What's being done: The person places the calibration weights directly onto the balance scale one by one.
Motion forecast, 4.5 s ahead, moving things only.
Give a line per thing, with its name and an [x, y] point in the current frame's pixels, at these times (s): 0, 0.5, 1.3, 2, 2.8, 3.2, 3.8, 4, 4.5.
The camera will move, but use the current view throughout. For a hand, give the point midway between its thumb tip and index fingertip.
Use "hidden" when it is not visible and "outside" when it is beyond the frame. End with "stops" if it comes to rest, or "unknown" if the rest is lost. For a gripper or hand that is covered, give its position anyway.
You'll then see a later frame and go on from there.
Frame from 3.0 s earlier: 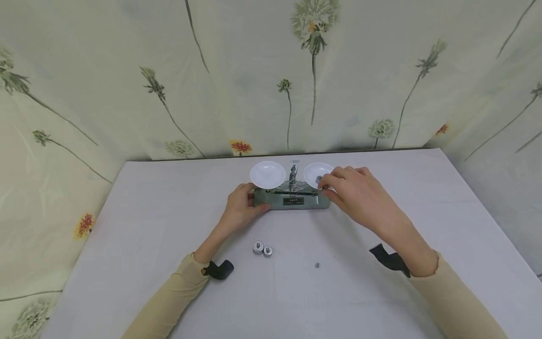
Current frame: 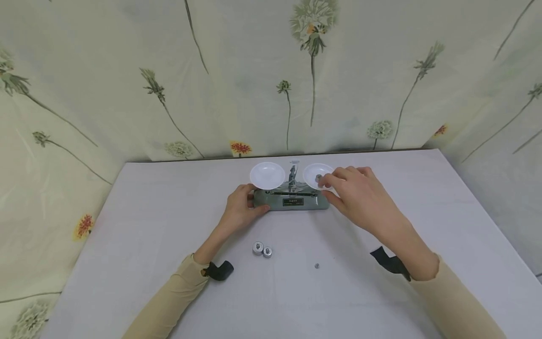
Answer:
right hand: [333, 190] [331, 200] [329, 218] [324, 230] [320, 247] [320, 257] [320, 260] [322, 260] [325, 261]

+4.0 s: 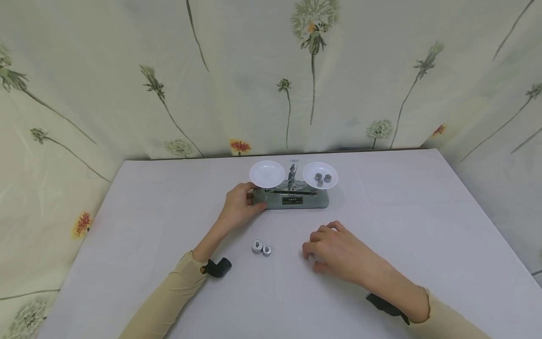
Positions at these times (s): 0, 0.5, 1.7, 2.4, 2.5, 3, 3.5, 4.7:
tiny steel calibration weight: hidden hidden hidden hidden hidden [314, 210] [316, 193] [321, 170]
right hand: [321, 258] [324, 259] [325, 236] [326, 223] [326, 221] [326, 211] [329, 195] [332, 173]

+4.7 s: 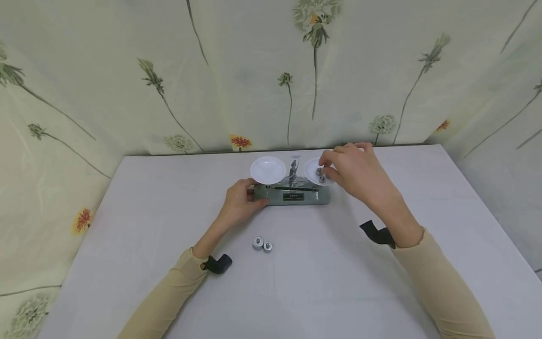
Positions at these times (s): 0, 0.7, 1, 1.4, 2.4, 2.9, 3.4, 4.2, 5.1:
right hand: [334, 170] [336, 167] [335, 167] [336, 167] [335, 173] [337, 174] [339, 175] [338, 187] [329, 189]

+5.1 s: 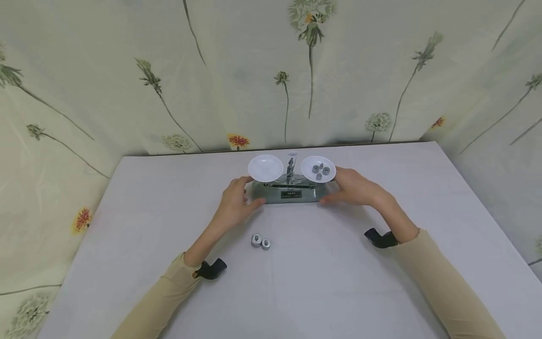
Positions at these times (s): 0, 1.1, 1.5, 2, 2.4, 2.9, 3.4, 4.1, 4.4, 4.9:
large steel calibration weight: [256, 240] [256, 240] [256, 240] [257, 240] [257, 240] [257, 236] [258, 231] [259, 217] [258, 215] [258, 209]
left hand: [270, 188] [271, 215] [275, 232] [272, 244] [272, 244] [273, 241] [273, 236] [275, 221] [276, 219] [276, 213]

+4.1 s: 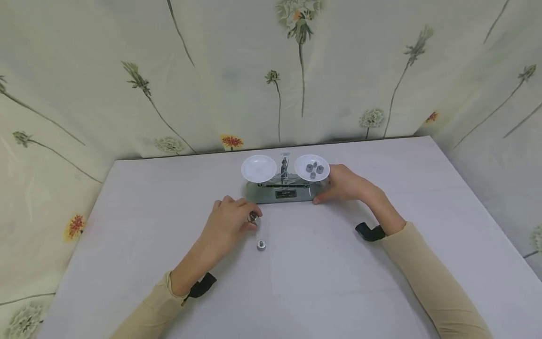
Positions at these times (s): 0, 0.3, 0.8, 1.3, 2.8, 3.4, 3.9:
large steel calibration weight: [253, 218] [253, 216] [252, 210] [252, 202] [249, 170] stops
left hand: [270, 221] [270, 220] [270, 214] [268, 207] [267, 173] stops

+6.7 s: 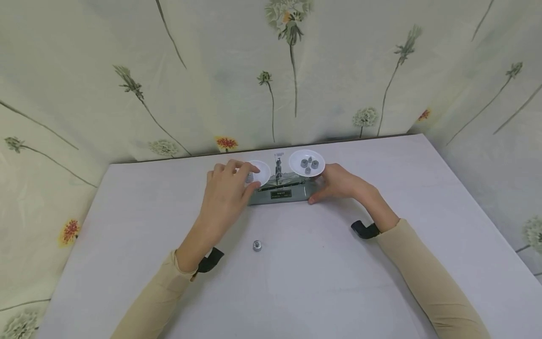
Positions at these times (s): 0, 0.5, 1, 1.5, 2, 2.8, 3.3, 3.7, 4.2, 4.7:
medium steel calibration weight: [257, 246] [257, 246] [257, 246] [257, 246] [257, 246] [257, 246] [258, 246] [259, 242] [263, 232] [268, 223]
left hand: [269, 179] [273, 190] [278, 206] [282, 223] [282, 234] [271, 246] [271, 249] [272, 246] [277, 237] [282, 227]

